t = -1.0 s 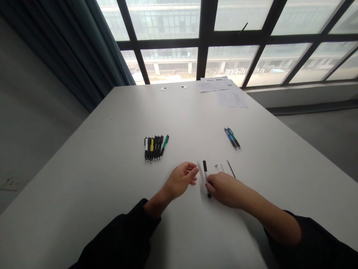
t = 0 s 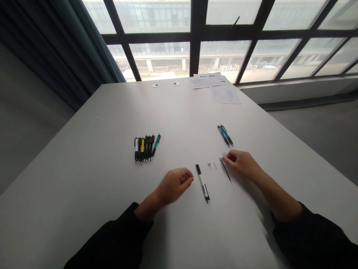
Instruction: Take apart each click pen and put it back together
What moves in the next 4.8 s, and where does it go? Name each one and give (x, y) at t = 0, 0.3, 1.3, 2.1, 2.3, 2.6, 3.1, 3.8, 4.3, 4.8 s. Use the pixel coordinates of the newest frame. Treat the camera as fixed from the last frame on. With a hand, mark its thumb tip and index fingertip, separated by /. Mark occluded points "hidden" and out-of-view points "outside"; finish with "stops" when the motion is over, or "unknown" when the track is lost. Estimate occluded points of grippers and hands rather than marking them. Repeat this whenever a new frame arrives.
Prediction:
white and black click pen: (202, 183) (202, 183) (193, 183) (190, 178) (190, 181) (189, 177) stops
thin ink refill: (226, 170) (226, 170) (230, 167) (197, 152) (193, 150) (188, 155) (185, 164) (192, 162) (194, 166) hidden
small pen spring: (215, 166) (215, 166) (215, 166) (215, 166) (215, 166) (215, 166) (215, 166) (215, 165) (203, 158) (195, 163)
left hand: (193, 179)/(192, 181) (193, 179)/(192, 182) (197, 184)/(196, 184) (189, 177)/(192, 175) (190, 182)/(193, 179) (188, 179)/(191, 175) stops
right hand: (222, 157)/(228, 163) (222, 158)/(228, 164) (233, 171)/(235, 175) (197, 157)/(193, 146) (194, 154)/(193, 149) (189, 162)/(189, 159) (186, 170)/(185, 170) (212, 167)/(219, 171) (199, 161)/(205, 163) (192, 166)/(193, 166)

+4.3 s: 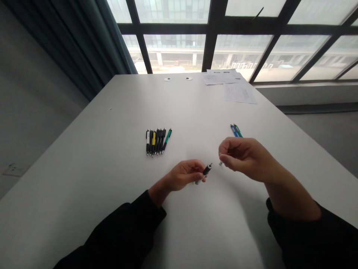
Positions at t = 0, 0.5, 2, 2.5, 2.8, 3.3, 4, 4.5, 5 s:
white and black click pen: (204, 174) (204, 173) (203, 174) (203, 175) (202, 177) (202, 179) (201, 179) (203, 172) (185, 161)
small pen spring: (220, 156) (212, 160) hidden hidden hidden hidden hidden hidden hidden
left hand: (205, 177)/(204, 175) (204, 176)/(204, 174) (204, 178)/(204, 174) (205, 178)/(204, 174) (206, 180)/(204, 176) (207, 180)/(205, 177) (207, 181)/(203, 177) (208, 176)/(204, 172) (189, 161)/(168, 113)
right hand: (220, 159)/(225, 161) (214, 163)/(214, 164) (218, 165)/(218, 160) (219, 167)/(216, 161) (219, 168)/(217, 165) (210, 166)/(227, 175) (214, 162)/(228, 172) (209, 162)/(230, 169) (190, 196)/(200, 206)

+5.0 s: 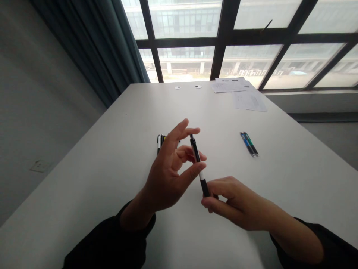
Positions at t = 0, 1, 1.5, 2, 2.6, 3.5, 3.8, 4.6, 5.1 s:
white and black click pen: (199, 166) (200, 163) (247, 139) (248, 142) (249, 141) (248, 141) (247, 140) (250, 141) (246, 140)
left hand: (204, 166)/(187, 122) (200, 155)/(192, 134) (213, 178)/(213, 176) (211, 179)/(212, 179) (211, 179)/(213, 180) (211, 180)/(213, 180) (211, 180)/(213, 180) (211, 181)/(213, 181) (176, 152)/(174, 151)
right hand: (203, 201)/(213, 212) (199, 187)/(206, 195) (245, 155)/(247, 163) (247, 154)/(249, 161) (248, 154)/(250, 162) (248, 153)/(253, 157) (249, 154)/(252, 158) (249, 153)/(253, 157) (246, 153)/(251, 159)

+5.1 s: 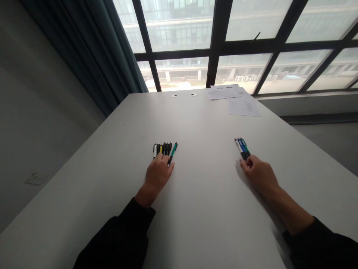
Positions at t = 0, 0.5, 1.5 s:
green click pen with black grip: (173, 153) (184, 163) (204, 163)
left hand: (171, 161)/(170, 160) (176, 166)/(174, 166) (172, 163)/(167, 158)
right hand: (241, 160)/(247, 166) (231, 168)/(239, 173) (245, 163)/(244, 160)

